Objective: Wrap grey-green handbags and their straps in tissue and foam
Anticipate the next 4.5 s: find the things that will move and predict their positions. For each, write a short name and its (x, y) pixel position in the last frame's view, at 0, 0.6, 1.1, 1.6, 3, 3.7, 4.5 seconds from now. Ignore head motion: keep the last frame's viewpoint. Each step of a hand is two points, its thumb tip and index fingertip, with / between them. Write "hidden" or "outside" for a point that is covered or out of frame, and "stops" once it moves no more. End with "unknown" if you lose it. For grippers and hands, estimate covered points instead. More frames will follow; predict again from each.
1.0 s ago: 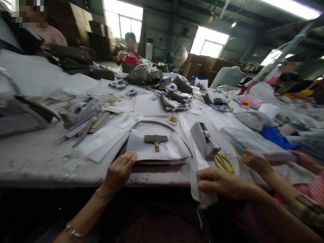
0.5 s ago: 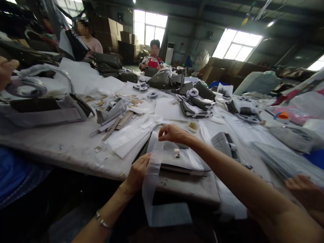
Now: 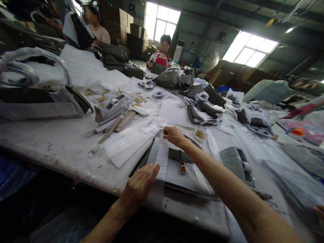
grey-green handbag with gold clasp: (178, 169) (185, 163) (184, 156) (184, 146) (186, 166) stops
long white tissue strip: (159, 169) (153, 160) (149, 158) (146, 154) (163, 186) (164, 168) (165, 167)
left hand: (148, 177)/(159, 166) (138, 175)/(152, 164) (139, 173)/(146, 161) (139, 170)/(143, 159) (156, 179)/(170, 173) (160, 179)/(170, 174) (162, 178)/(168, 175)
right hand: (165, 137)/(164, 135) outside unknown

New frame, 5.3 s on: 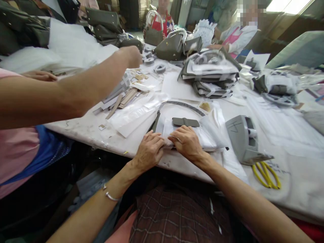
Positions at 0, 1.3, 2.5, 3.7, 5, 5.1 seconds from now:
small piece of clear tape: hidden (254, 128) (226, 150) (167, 123) hidden hidden
left hand: (165, 146)/(167, 145) (170, 147)/(172, 140) (168, 147)/(170, 139) (167, 147)/(171, 139) (161, 83)/(159, 79) (157, 75)/(156, 72)
right hand: (171, 137)/(171, 140) (252, 129)/(250, 129) (231, 154)/(232, 159) (167, 128)/(163, 112) (156, 132)/(155, 117) (157, 131)/(155, 116)

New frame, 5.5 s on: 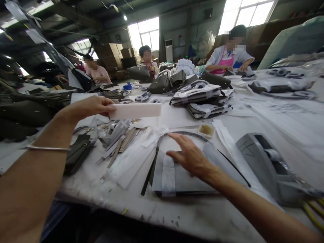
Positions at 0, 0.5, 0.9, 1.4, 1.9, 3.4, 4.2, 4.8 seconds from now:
white rectangular foam pad: (136, 111) (175, 161) (187, 162) (189, 172) (188, 174) (193, 174) (182, 178) (182, 176)
left hand: (117, 108)/(116, 110) (169, 156)/(168, 150) (191, 154)/(190, 153) (192, 166)/(193, 162) (192, 167)/(193, 162) (207, 168)/(204, 160) (184, 166)/(191, 163) (167, 167)/(167, 169)
right hand: (167, 152)/(167, 135) (184, 158)/(185, 155) (216, 161)/(219, 160) (209, 169)/(217, 168) (205, 168)/(211, 163) (216, 170)/(218, 167) (190, 172)/(186, 155) (179, 166)/(180, 163)

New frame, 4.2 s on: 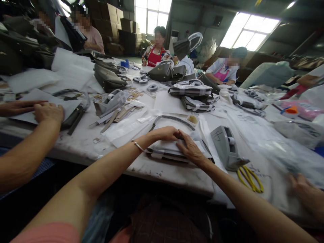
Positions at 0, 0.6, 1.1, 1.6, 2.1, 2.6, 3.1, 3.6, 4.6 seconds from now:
long white tissue strip: (158, 153) (158, 146) (161, 143) (158, 144) (159, 144) (158, 146) stops
white rectangular foam pad: (171, 145) (173, 142) (181, 141) (175, 144) (173, 143) (177, 144) (173, 142) stops
left hand: (173, 139)/(178, 137) (159, 139)/(158, 140) (164, 141)/(157, 140) (162, 137)/(155, 139) (156, 142)/(157, 140) (160, 142)/(158, 145) (150, 135)/(151, 131) (168, 157)/(168, 138) (161, 141)/(160, 133)
right hand: (177, 143)/(176, 131) (170, 136)/(170, 136) (173, 134)/(172, 134) (171, 142)/(170, 138) (167, 138)/(166, 135) (168, 142)/(168, 138) (174, 146)/(172, 136) (173, 159)/(172, 142) (191, 158)/(192, 141)

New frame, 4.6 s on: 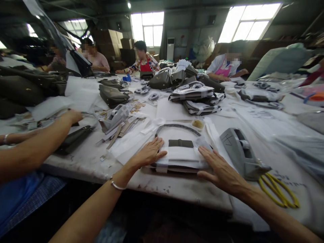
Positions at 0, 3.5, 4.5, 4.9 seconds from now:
coiled tissue-wrapped strap: (153, 97) (145, 82) (180, 133) (176, 135)
left hand: (165, 153)/(164, 143) (145, 84)/(140, 86) (143, 136)/(146, 133) (150, 142)/(152, 139)

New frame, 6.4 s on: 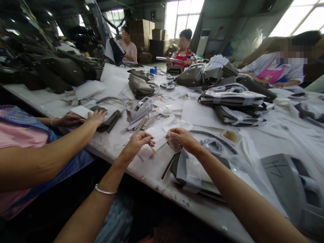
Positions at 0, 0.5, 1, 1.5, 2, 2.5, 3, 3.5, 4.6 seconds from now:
brown hang tag with string: (173, 142) (172, 143) (204, 141) (189, 135) (187, 145) (187, 143) (185, 137) (178, 140) (177, 134)
left hand: (153, 137)/(153, 139) (172, 142)/(171, 144) (196, 146)/(194, 152) (181, 138)/(184, 139) (180, 139)/(183, 140) (180, 137)/(180, 138) (182, 130)/(179, 134) (183, 131)/(182, 134) (177, 135)/(175, 134)
right hand: (171, 133)/(171, 134) (171, 147)/(171, 149) (217, 136)/(215, 138) (193, 135)/(193, 136) (183, 139)/(183, 140) (189, 149)/(185, 145) (186, 134)/(187, 136) (177, 139)/(180, 140) (180, 137)/(180, 137)

